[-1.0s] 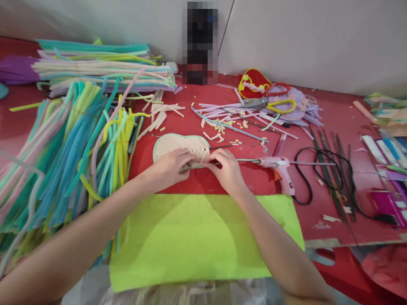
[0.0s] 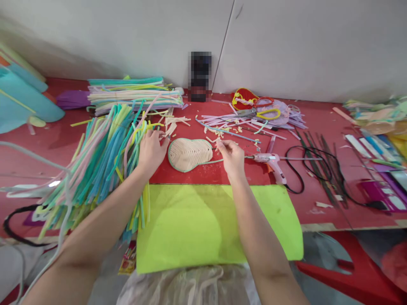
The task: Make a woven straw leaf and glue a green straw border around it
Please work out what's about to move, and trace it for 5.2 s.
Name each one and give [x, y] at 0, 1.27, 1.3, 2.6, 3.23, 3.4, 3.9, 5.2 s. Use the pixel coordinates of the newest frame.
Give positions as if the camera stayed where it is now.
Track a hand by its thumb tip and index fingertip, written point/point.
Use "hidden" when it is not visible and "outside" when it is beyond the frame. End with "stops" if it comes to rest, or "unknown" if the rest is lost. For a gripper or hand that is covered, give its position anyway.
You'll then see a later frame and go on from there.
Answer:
cream woven straw leaf: [189, 154] [189, 153] [189, 153] [182, 144] [176, 134] [174, 132] [176, 126] [192, 151]
pale green border straw: [216, 161] [220, 160] [219, 160] [214, 153] [213, 145] [216, 137] [222, 130] [221, 151]
left hand: [169, 138]/[169, 136] [178, 147]/[178, 147] [180, 148]/[180, 150] [169, 137]/[169, 127] [159, 129]/[156, 118] [155, 124]/[151, 115] [156, 123]/[150, 110] [191, 171]/[193, 170]
right hand: [218, 141]/[217, 146] [183, 172]/[184, 170] [184, 172]/[185, 170] [200, 152]/[199, 156] [213, 144]/[213, 141] [213, 144]/[215, 133] [222, 141]/[225, 132] [196, 172]/[194, 169]

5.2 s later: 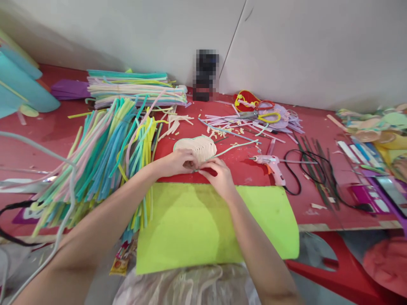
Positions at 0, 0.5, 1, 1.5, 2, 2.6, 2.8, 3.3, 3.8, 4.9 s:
pink hot glue gun: [272, 164] [272, 164] [272, 164] [272, 164] [272, 164] [272, 164] [272, 164] [272, 164] [271, 163] [228, 166]
left hand: [195, 170]/[197, 170] [193, 170]/[196, 170] [194, 169]/[195, 170] [193, 169]/[194, 169] [193, 168]/[194, 171] [193, 168]/[194, 172] [194, 168]/[193, 172] [193, 159]/[197, 161] [185, 150]/[189, 139] [194, 162]/[197, 164]
right hand: [200, 171]/[199, 169] [200, 170]/[197, 170] [201, 170]/[198, 171] [201, 171]/[198, 172] [200, 170]/[197, 171] [200, 170]/[198, 171] [200, 171]/[197, 168] [230, 161]/[227, 161] [273, 163]/[275, 169] [223, 176]/[235, 169]

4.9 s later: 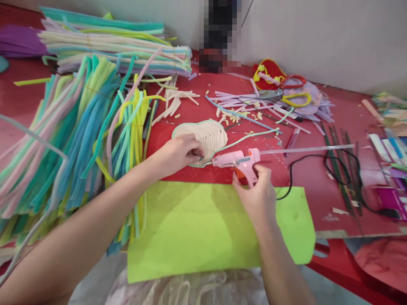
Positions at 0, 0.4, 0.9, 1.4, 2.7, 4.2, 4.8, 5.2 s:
pink hot glue gun: [243, 163] [243, 163] [244, 164] [245, 166] [281, 152] stops
right hand: [234, 174]/[251, 167] [235, 175]/[250, 166] [240, 178]/[250, 169] [243, 179]/[251, 171] [255, 161]/[258, 154] [205, 167]/[208, 170] stops

